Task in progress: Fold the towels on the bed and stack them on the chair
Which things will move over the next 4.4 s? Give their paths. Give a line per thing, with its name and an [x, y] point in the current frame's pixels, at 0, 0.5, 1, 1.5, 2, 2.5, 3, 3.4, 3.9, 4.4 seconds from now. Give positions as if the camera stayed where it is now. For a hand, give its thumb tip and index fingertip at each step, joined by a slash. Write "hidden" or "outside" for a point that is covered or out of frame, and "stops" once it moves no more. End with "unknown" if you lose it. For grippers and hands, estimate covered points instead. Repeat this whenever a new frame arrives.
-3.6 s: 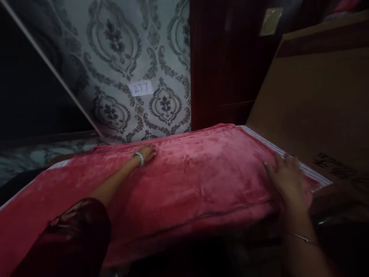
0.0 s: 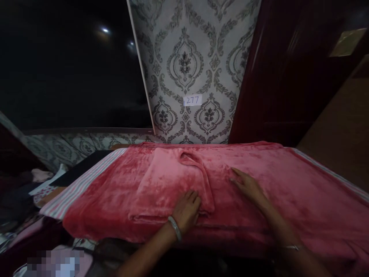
pink plush towel: [219, 189] [215, 186] [217, 188] [221, 188] [222, 188] [217, 185] [183, 183] [198, 180] [216, 185] [218, 186]
left hand: [196, 211]/[201, 202] [202, 211]/[202, 205] [201, 212]/[202, 207] [205, 207]/[210, 204] [205, 210]/[210, 203] [186, 186]/[187, 192] [88, 154]/[87, 159] [144, 181]/[152, 171] [194, 212]/[202, 203] [205, 212]/[210, 210]
right hand: [231, 178]/[228, 169] [182, 163]/[182, 158] [195, 153]/[195, 157] [199, 150]/[200, 149] [201, 157]/[205, 147] [189, 148]/[188, 144] [138, 122]/[140, 122] [173, 135]/[170, 129] [199, 156]/[198, 150] [201, 160]/[199, 153]

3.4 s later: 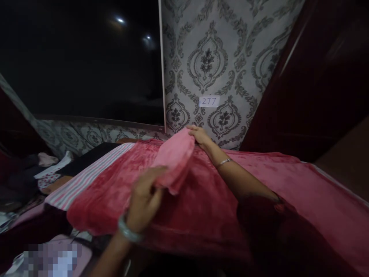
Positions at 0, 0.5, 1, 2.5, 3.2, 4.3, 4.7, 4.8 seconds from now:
pink plush towel: [216, 189] [230, 193] [232, 195] [225, 189] [223, 185] [227, 192] stops
left hand: [162, 185]/[171, 175] [206, 222]/[216, 213] [219, 223]/[224, 222] [180, 149]/[179, 150] [175, 152]/[174, 154] [180, 154]/[176, 150] [180, 158]/[175, 153] [180, 158]/[176, 153]
right hand: [188, 136]/[185, 128] [212, 160]/[210, 153] [213, 165]/[211, 157] [214, 154]/[210, 149] [212, 158]/[211, 155] [199, 159]/[201, 153] [200, 161]/[203, 156] [201, 161]/[203, 156]

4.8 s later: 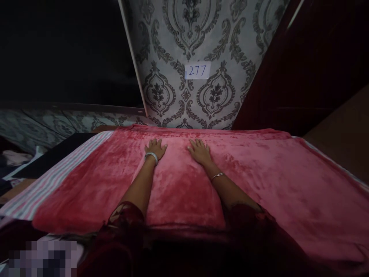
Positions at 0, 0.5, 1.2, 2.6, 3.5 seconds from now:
left hand: [166, 145]/[161, 140] [165, 145]/[162, 141] [202, 139]/[198, 136] unknown
right hand: [189, 146]/[191, 140] [188, 210]/[188, 184] unknown

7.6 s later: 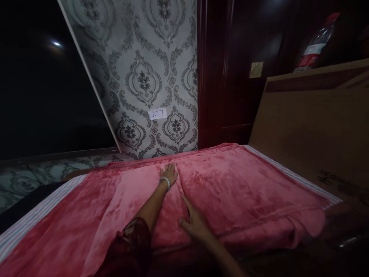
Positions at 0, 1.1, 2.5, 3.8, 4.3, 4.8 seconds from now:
pink plush towel: [184, 200] [180, 196] [179, 194] [189, 200] [184, 200] [180, 201]

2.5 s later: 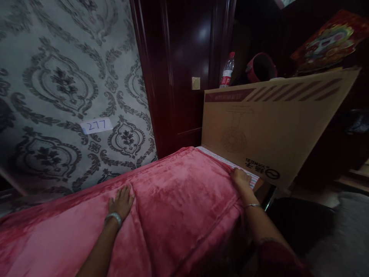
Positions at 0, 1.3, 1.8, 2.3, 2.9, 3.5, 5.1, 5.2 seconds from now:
pink plush towel: [141, 223] [150, 231] [144, 236] [137, 240] [137, 235] stops
right hand: [234, 173]/[235, 173] [193, 216]/[188, 212] [173, 256]/[159, 243] [170, 268]/[159, 263] [131, 227]/[125, 222] [77, 221]/[73, 218] [35, 240]/[49, 236] [35, 236]/[47, 233]

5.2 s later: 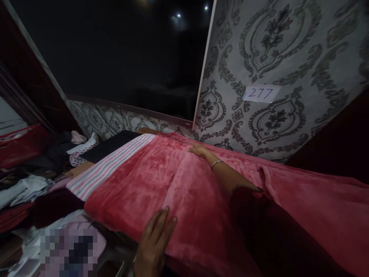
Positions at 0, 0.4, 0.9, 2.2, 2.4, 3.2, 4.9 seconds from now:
pink plush towel: [262, 215] [262, 215] [262, 215] [262, 215] [262, 215] [262, 215] [250, 215]
left hand: [159, 242]/[175, 222] [152, 242]/[164, 221] [167, 241]/[187, 225] [215, 202]/[220, 187] [236, 176]/[248, 173] [246, 178]/[247, 183] [266, 162]/[260, 158]
right hand: [185, 147]/[189, 150] [184, 148]/[184, 149] [204, 158]/[204, 147] [248, 226]/[249, 196] [248, 234]/[247, 201] [257, 258]/[248, 219] outside/[300, 273]

